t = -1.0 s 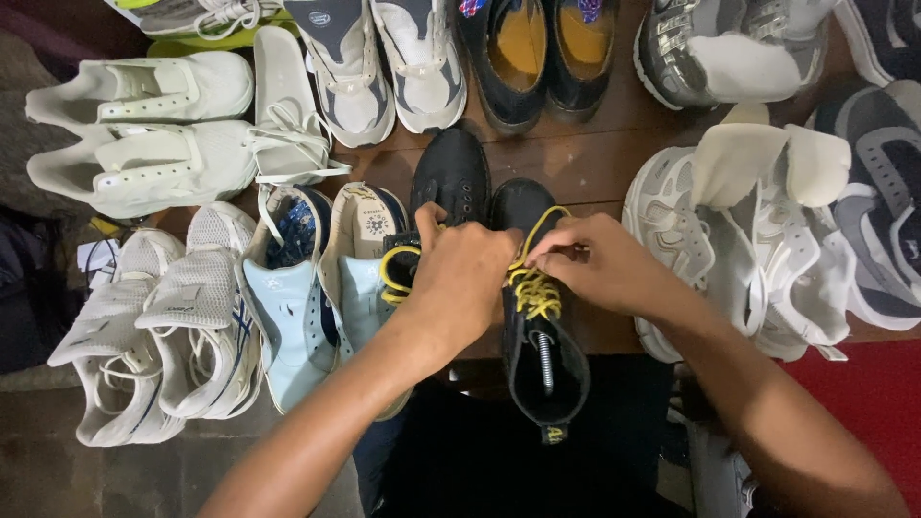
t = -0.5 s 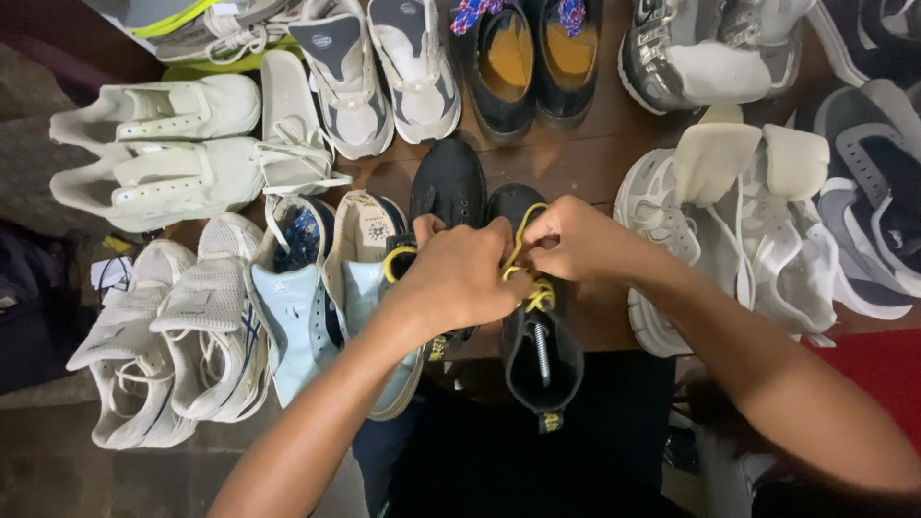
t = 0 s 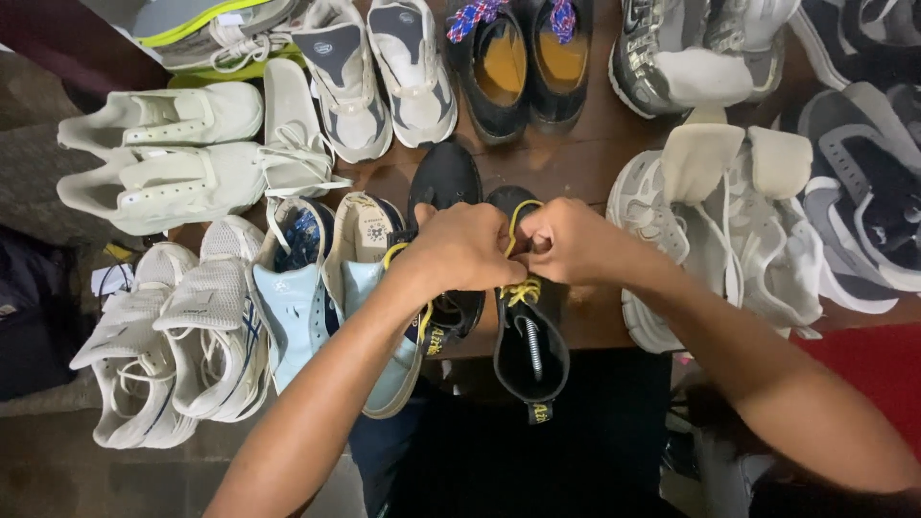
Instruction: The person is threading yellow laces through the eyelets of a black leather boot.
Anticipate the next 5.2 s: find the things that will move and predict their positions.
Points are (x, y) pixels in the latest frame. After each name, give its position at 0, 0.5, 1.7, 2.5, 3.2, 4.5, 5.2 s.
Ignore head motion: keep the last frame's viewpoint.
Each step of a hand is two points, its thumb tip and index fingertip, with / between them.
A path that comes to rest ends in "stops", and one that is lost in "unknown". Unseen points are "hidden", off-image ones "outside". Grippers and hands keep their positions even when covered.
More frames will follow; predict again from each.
yellow shoelace: (518, 282) (518, 276) (528, 263) (536, 275) (546, 263) (534, 261) (529, 245)
left hand: (520, 268)/(493, 270) (527, 267)/(489, 271) (520, 271)/(488, 270) (590, 246)/(578, 248) (570, 215)/(604, 201) (515, 269)/(513, 224) (469, 142)/(465, 109)
right hand: (521, 268)/(548, 262) (510, 267)/(521, 267) (580, 211)/(574, 215) (909, 214)/(869, 206) (848, 93)/(835, 97) (562, 226)/(565, 225) (571, 186)/(551, 203)

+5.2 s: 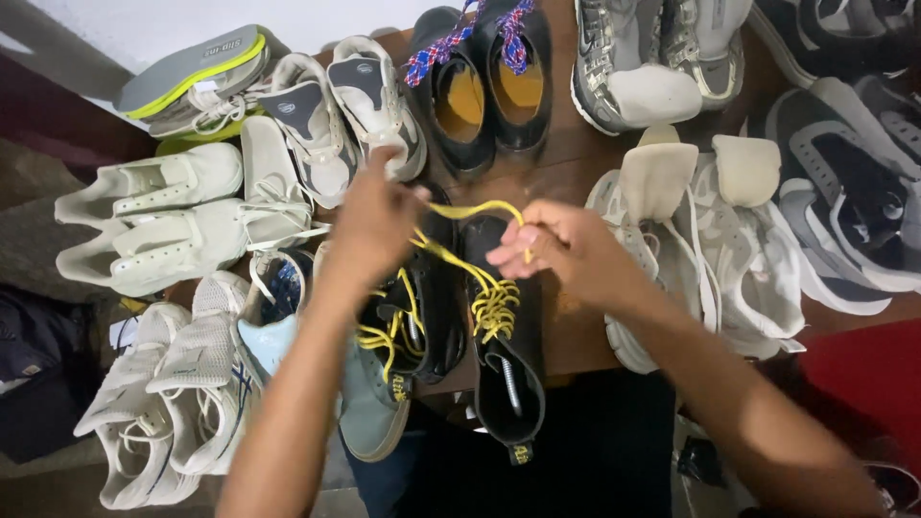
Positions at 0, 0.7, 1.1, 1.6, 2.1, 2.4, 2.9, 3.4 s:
yellow shoelace: (489, 288) (503, 306) (497, 310) (501, 307) (499, 309) (503, 310) (511, 297) (502, 302)
left hand: (422, 194)/(416, 162) (504, 278)/(503, 255) (516, 290)/(510, 263) (509, 295)/(503, 269) (501, 275)/(503, 239) (501, 273)/(508, 251) (497, 208)/(498, 200) (467, 299)/(485, 277)
right hand: (521, 229)/(507, 245) (528, 275)/(528, 261) (532, 273)/(538, 260) (542, 270)/(559, 263) (522, 291)/(538, 218) (537, 275)/(537, 224) (514, 289)/(502, 253) (603, 189)/(617, 212)

